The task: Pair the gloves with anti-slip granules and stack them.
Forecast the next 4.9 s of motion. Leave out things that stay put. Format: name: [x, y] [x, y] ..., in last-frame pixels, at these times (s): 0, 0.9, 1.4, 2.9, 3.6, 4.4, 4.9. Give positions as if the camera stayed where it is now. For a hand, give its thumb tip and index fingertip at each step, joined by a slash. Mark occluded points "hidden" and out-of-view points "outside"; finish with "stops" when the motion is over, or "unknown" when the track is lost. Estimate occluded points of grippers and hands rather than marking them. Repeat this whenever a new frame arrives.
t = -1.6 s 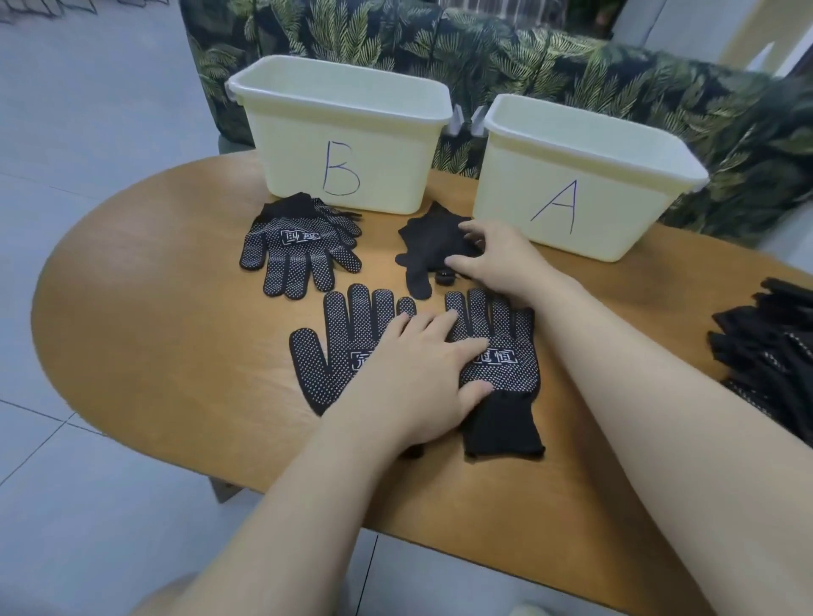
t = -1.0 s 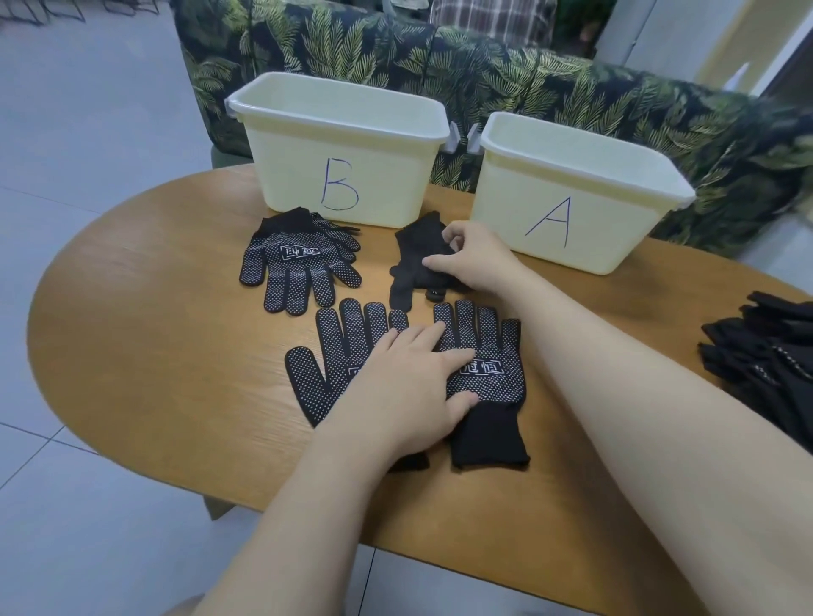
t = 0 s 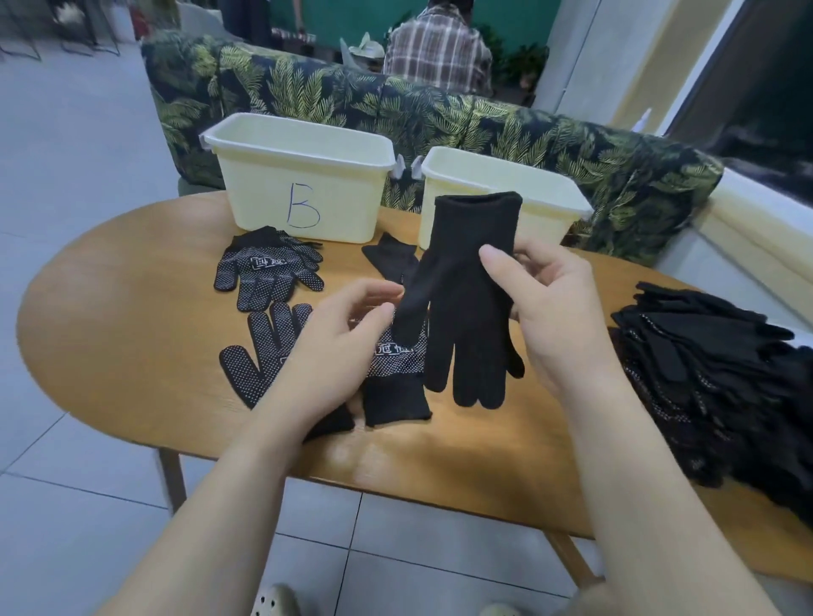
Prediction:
black glove with white grip dots: [466, 292] [449, 346] [432, 351] [483, 363] [485, 367] [485, 326] [475, 391]
left hand: [389, 308]/[407, 296] [414, 317]/[420, 328] [417, 319]/[441, 326] [459, 395]/[449, 413] [482, 418]/[469, 412] [471, 357]/[467, 344] [448, 372]/[431, 356]
right hand: [487, 252]/[475, 246] [488, 307]/[479, 313] [467, 327]/[463, 327] [497, 319]/[486, 310] [493, 324]/[479, 317] [535, 301]/[519, 283] [533, 380]/[542, 375]

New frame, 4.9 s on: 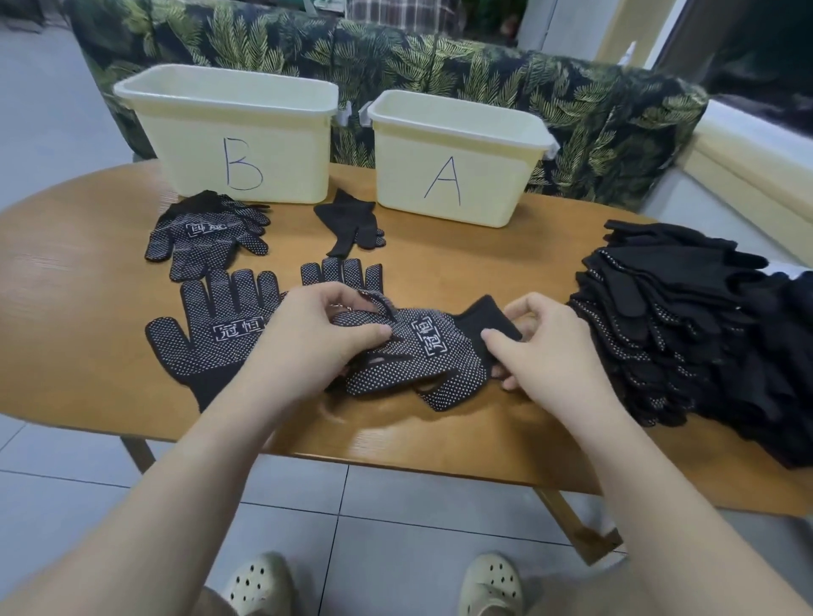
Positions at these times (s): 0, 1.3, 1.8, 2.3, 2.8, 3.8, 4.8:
black glove with white grip dots: [426, 345] [466, 298] [431, 323] [438, 327] stops
black glove with white grip dots: [349, 222] [349, 222] [358, 216] [357, 227] [354, 175] [462, 316] [455, 286]
left hand: [390, 326]/[373, 311] [365, 391]/[361, 333] [336, 198]/[341, 193] [346, 210]/[356, 202] [344, 160]/[337, 139] [438, 273]/[429, 256] [424, 266]/[443, 257]
right hand: [487, 329]/[497, 323] [431, 323]/[424, 290] [433, 275]/[424, 252] [440, 271]/[433, 257] [436, 246]/[424, 238] [437, 318]/[418, 301] [462, 305]/[453, 275]

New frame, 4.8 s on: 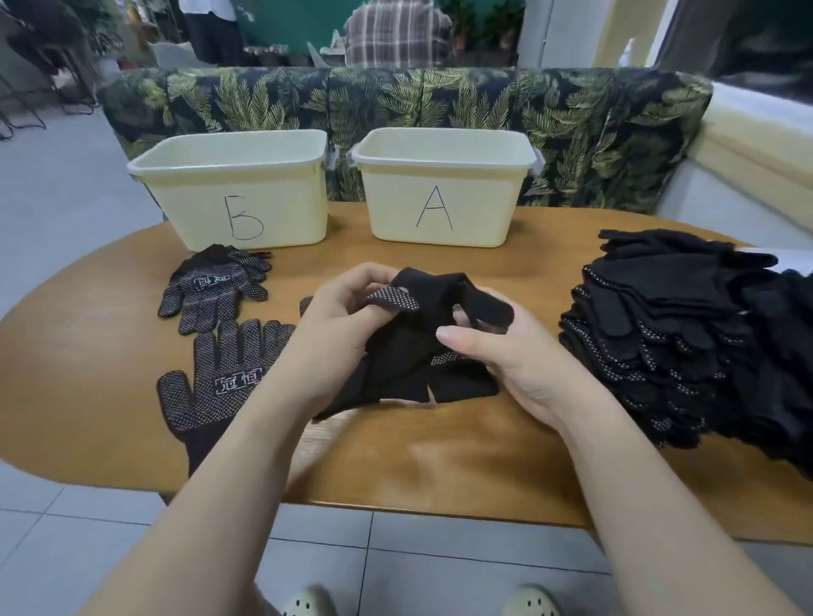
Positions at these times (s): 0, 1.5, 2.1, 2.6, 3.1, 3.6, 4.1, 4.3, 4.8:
black glove with white grip dots: [464, 378] hidden hidden hidden [377, 365] [392, 400] [405, 428] [411, 434] [409, 448]
black glove with white grip dots: [413, 328] [442, 334] [442, 328] [444, 329] [428, 395] [420, 388] [434, 393] [433, 395] [427, 404]
left hand: [400, 303]/[413, 294] [417, 335]/[415, 308] [415, 330]/[414, 297] [423, 341]/[409, 311] [439, 465]/[439, 463] [381, 418]/[380, 411] [349, 414]/[339, 410] [340, 398]/[335, 391] [414, 381]/[382, 401]
right hand: [437, 340]/[433, 308] [466, 321]/[464, 311] [465, 312]/[467, 297] [455, 350]/[465, 322] [494, 437]/[482, 439] [461, 391]/[472, 380] [495, 371]/[462, 358] [496, 369]/[459, 359] [486, 366]/[446, 362]

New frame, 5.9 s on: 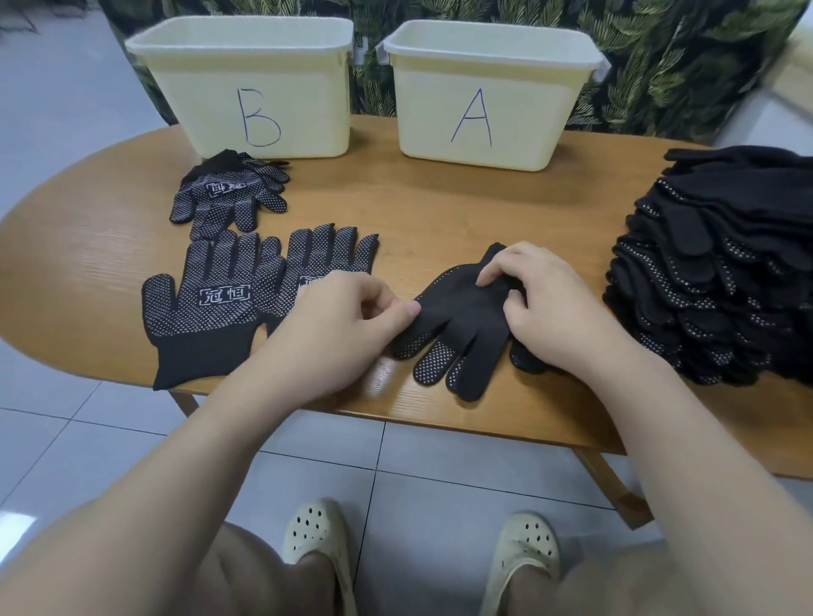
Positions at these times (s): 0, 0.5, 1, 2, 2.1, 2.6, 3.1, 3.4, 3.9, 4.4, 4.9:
black glove with white grip dots: [437, 362] [455, 377] [452, 370] hidden hidden hidden [475, 347] [472, 346] [458, 338] [482, 344] [485, 347]
black glove with white grip dots: [465, 315] [467, 315] [466, 316] [485, 327] [482, 328] [489, 316] [499, 289] [465, 311] [456, 313] [477, 317] [478, 316]
left hand: [416, 302]/[390, 331] [473, 337]/[440, 339] [453, 320]/[406, 356] [456, 357]/[461, 299] [455, 354]/[461, 296] [461, 352]/[464, 290] [413, 384]/[413, 336] [422, 382]/[410, 340] [429, 347]/[407, 322] [463, 352]/[443, 319] [461, 322]/[434, 342]
right hand: [524, 291]/[480, 285] [520, 291]/[479, 282] [519, 293]/[479, 285] [496, 276]/[517, 280] [491, 279]/[509, 292] [490, 279]/[497, 278] [531, 234]/[536, 234] [478, 290]/[469, 286] [451, 360]/[448, 330] [491, 299]/[477, 277] [498, 299]/[500, 261]

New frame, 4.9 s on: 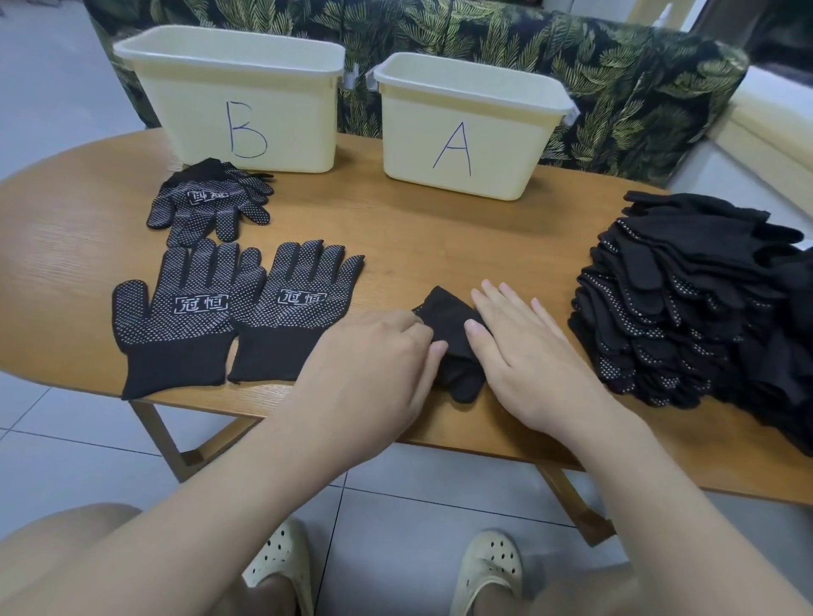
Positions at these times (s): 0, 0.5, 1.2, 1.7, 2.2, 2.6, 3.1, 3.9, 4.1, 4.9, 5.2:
black glove with white grip dots: [459, 366] [463, 356] [446, 288] [472, 290] stops
black glove with white grip dots: [453, 335] [458, 331] [458, 276] [471, 276] stops
black glove with white grip dots: [292, 309] [292, 309] [314, 272] [285, 281] [352, 312] [349, 300] stops
black glove with white grip dots: [206, 199] [206, 199] [206, 199] [206, 199] [206, 199] [206, 199] [212, 205] [219, 214] [218, 214] [155, 150] [202, 191]
left hand: [438, 341]/[411, 360] [458, 334]/[446, 290] [337, 310]/[320, 281] [282, 318]/[273, 268] [313, 315]/[293, 263] [196, 247]/[199, 227] [176, 215]/[178, 198] [151, 230]/[167, 220] [148, 228]/[163, 221] [140, 165]/[121, 131] [171, 158]/[173, 163]
right hand: [473, 320]/[475, 284] [479, 321]/[468, 286] [479, 285]/[477, 261] [278, 308]/[290, 270] [363, 291]/[352, 295] [276, 245]/[275, 246] [206, 176]/[199, 163] [191, 181]/[178, 166] [192, 181]/[188, 183] [168, 114]/[127, 78] [214, 149]/[206, 140]

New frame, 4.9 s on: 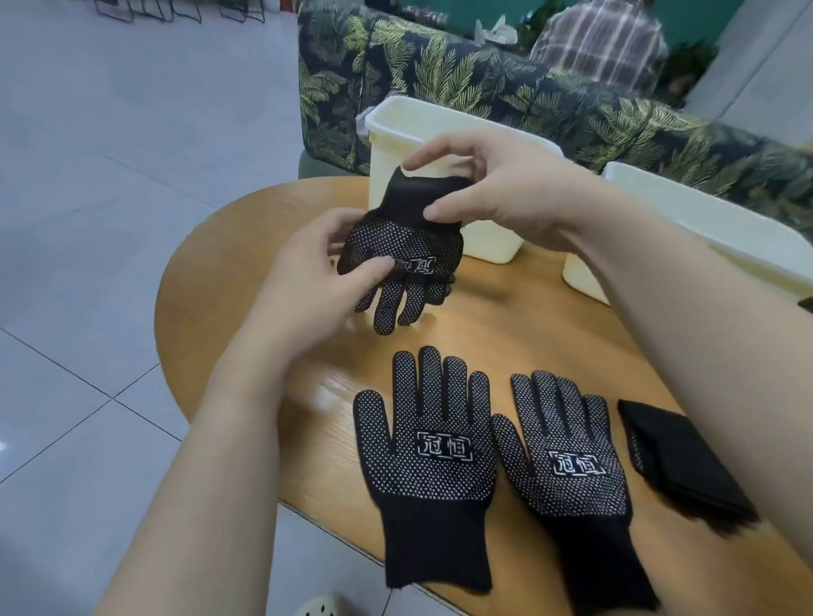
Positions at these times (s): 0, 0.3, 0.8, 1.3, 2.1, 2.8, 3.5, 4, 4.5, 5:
black glove with white grip dots: [434, 460] [434, 460] [434, 460] [434, 460] [434, 460] [417, 522] [418, 494] [433, 496] hidden hidden
black glove with white grip dots: [406, 249] [451, 310] [484, 314] [474, 345] [437, 463] [447, 458] [448, 463] [439, 452] [412, 431] [408, 445]
left hand: [389, 262]/[379, 221] [435, 273]/[434, 276] [448, 335]/[448, 323] [419, 348]/[420, 345] [385, 384]/[373, 410] [396, 462]/[393, 445] [386, 485]/[374, 488] [354, 423]/[333, 438] [321, 424]/[306, 453] [355, 408]/[337, 412]
right hand: [435, 220]/[409, 179] [481, 274]/[471, 260] [514, 262]/[509, 264] [509, 319]/[500, 319] [467, 559]/[445, 538] [532, 529]/[502, 521] [530, 548]/[514, 536] [524, 501]/[497, 488] [450, 486]/[413, 466] [451, 497]/[425, 433]

